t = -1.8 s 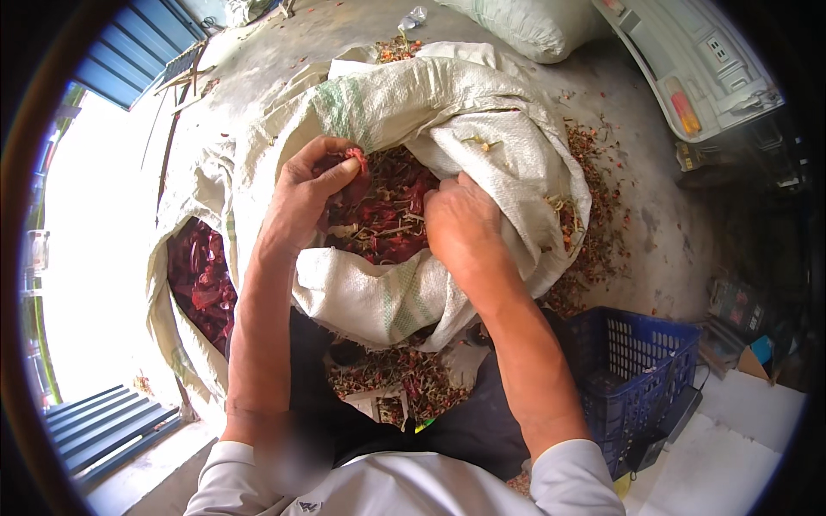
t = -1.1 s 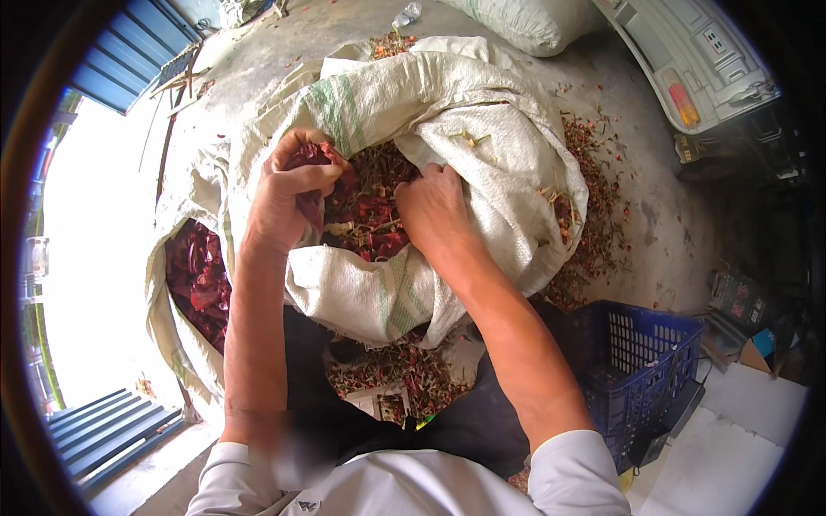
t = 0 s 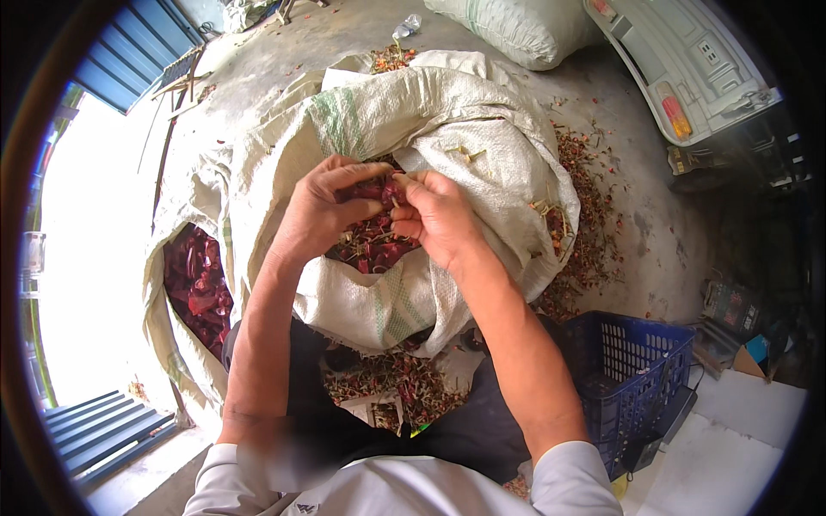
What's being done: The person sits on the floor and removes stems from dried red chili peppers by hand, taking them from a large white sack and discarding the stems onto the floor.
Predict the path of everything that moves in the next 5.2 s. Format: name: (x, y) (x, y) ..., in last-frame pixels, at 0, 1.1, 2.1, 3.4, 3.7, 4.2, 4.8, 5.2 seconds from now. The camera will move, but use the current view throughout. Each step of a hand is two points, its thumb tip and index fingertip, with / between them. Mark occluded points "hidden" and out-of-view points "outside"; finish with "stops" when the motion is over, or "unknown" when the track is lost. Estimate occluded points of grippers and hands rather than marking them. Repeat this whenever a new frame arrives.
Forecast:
handful of dried red chili peppers: (368, 191) (367, 192) (308, 192) (368, 199) (357, 196) (343, 188) (340, 181) (334, 184)
left hand: (372, 206)/(382, 169) (382, 199)/(381, 183) (323, 168)/(315, 167) (382, 212)/(387, 183) (373, 208)/(376, 188) (358, 200)/(357, 173) (361, 180)/(360, 171) (353, 198)/(351, 171)
right hand: (404, 173)/(397, 181) (391, 172)/(399, 181) (381, 179)/(374, 156) (408, 195)/(409, 181) (408, 199)/(409, 173) (401, 187)/(418, 175) (400, 199)/(399, 191) (396, 208)/(401, 196)

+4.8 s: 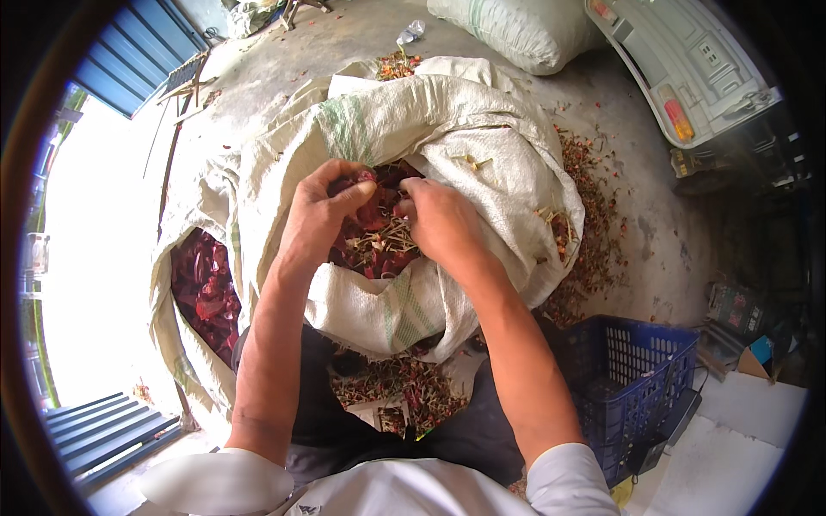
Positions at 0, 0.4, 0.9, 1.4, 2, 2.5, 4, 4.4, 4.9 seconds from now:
handful of dried red chili peppers: (348, 188) (343, 191) (371, 200) (377, 191) (370, 199) (339, 204) (367, 195) (322, 191) (319, 201)
red and yellow chili stem piece: hidden hidden hidden hidden hidden hidden (393, 184) (533, 151) (533, 151)
left hand: (370, 188)/(368, 178) (361, 204)/(359, 178) (380, 220)/(386, 185) (386, 202)/(387, 176) (378, 193)/(384, 186) (344, 176)/(340, 170) (384, 197)/(386, 192) (312, 165)/(315, 148) (328, 165)/(326, 165)
right hand: (408, 206)/(407, 197) (403, 214)/(409, 202) (397, 207)/(399, 189) (396, 182)/(405, 188) (523, 124)/(509, 127) (420, 229)/(418, 224) (410, 170)/(401, 177) (399, 168)/(396, 169) (397, 211)/(393, 193)

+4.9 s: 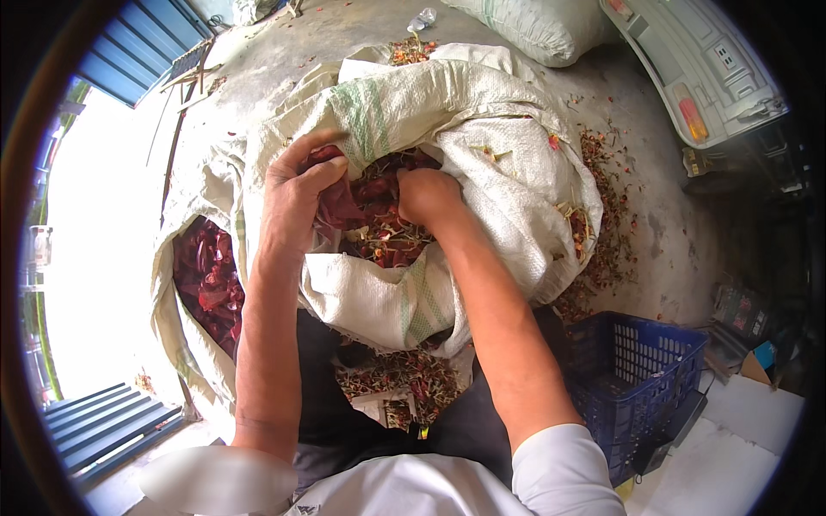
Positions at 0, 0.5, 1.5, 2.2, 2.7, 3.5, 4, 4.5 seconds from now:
handful of dried red chili peppers: (332, 187) (330, 190) (369, 181) (366, 213) (376, 194) (392, 187) (335, 196) hidden
left hand: (342, 149)/(340, 149) (354, 167)/(353, 169) (375, 180)/(375, 170) (370, 222)/(373, 208) (391, 209)/(390, 183) (415, 185)/(414, 180) (332, 179)/(332, 168) (271, 223)/(263, 206)
right hand: (410, 200)/(405, 181) (407, 236)/(403, 229) (422, 214)/(437, 209) (400, 170)/(404, 183) (399, 181)/(402, 180) (420, 158)/(413, 169) (589, 120)/(578, 109) (402, 216)/(408, 207)

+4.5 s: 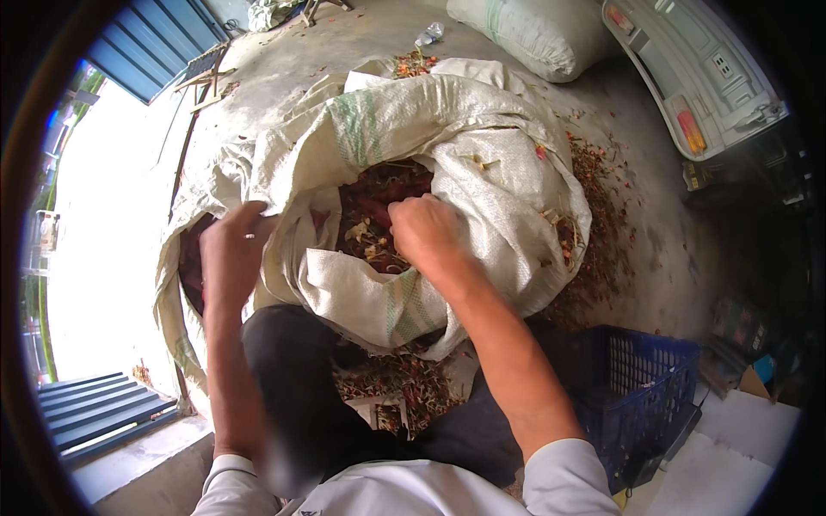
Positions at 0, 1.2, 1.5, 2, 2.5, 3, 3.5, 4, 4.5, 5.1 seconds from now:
handful of dried red chili peppers: hidden hidden (388, 176) (385, 177) (397, 181) (390, 176) (376, 180) (375, 202) (369, 186) (370, 181)
left hand: (271, 222)/(265, 207) (400, 187)/(397, 176) (405, 174)/(407, 170) (397, 181)/(401, 167) (401, 191)/(397, 179) (397, 184)/(401, 172) (380, 185)/(374, 176) (379, 209)/(383, 196) (383, 199)/(383, 177) (389, 184)/(390, 174)
right hand: (394, 222)/(400, 214) (423, 207)/(437, 205) (409, 199)/(424, 192) (406, 172)/(412, 171) (404, 166)/(423, 178) (403, 160)/(411, 174) (470, 128)/(465, 140) (431, 160)/(426, 171) (400, 181)/(416, 190) (416, 159)/(408, 170)

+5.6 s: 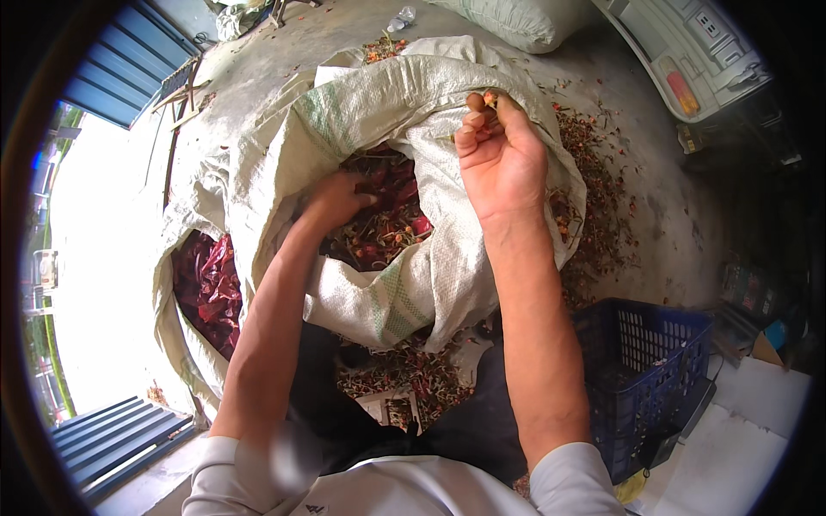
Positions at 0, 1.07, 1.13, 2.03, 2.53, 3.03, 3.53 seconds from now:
handful of dried red chili peppers: (363, 190) (360, 169) (362, 170) (362, 171) (354, 165) (371, 177) (362, 173)
left hand: (369, 203)/(366, 180) (359, 172)/(366, 162) (364, 176)/(368, 163) (373, 182)/(373, 162) (367, 155)/(367, 149) (377, 186)/(370, 168) (369, 185)/(372, 168)
right hand: (508, 99)/(495, 100) (373, 188)/(389, 193) (371, 196)/(386, 195) (378, 161)/(392, 168) (385, 140)/(384, 161) (404, 152)/(406, 152) (408, 170)/(412, 173)

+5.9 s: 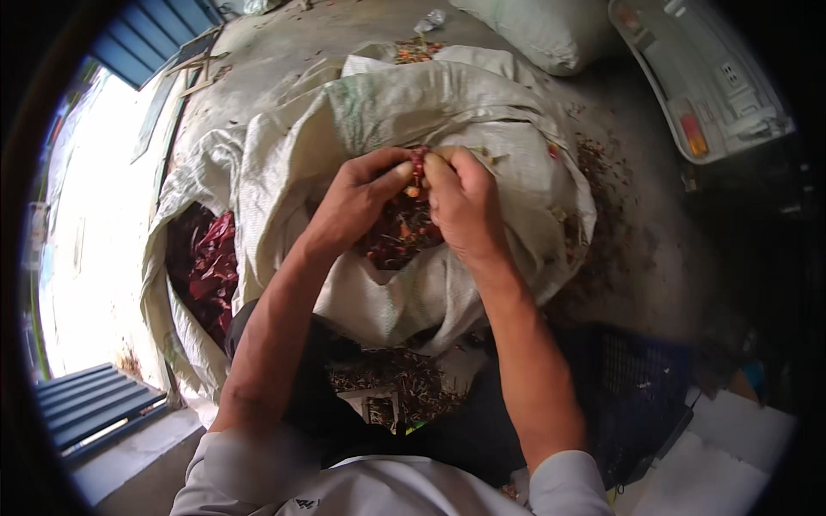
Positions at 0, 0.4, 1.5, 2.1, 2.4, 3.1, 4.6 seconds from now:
large white woven sack with green stripes: (423, 204) (423, 204) (423, 204) (423, 204) (423, 204) (411, 196) (438, 185)
handful of dried red chili peppers: (407, 168) (400, 168) (396, 189) (250, 194) hidden hidden hidden
left hand: (412, 167)/(422, 163) (403, 170)/(410, 164) (396, 191)/(401, 179) (262, 181)/(265, 179) (221, 219)/(209, 195) (312, 175)/(305, 166) (384, 139)/(381, 115)
right hand: (432, 160)/(429, 168) (418, 166)/(416, 174) (410, 186)/(418, 185) (557, 122)/(541, 143) (490, 124)/(480, 135) (445, 186)/(448, 161) (473, 121)/(499, 93)

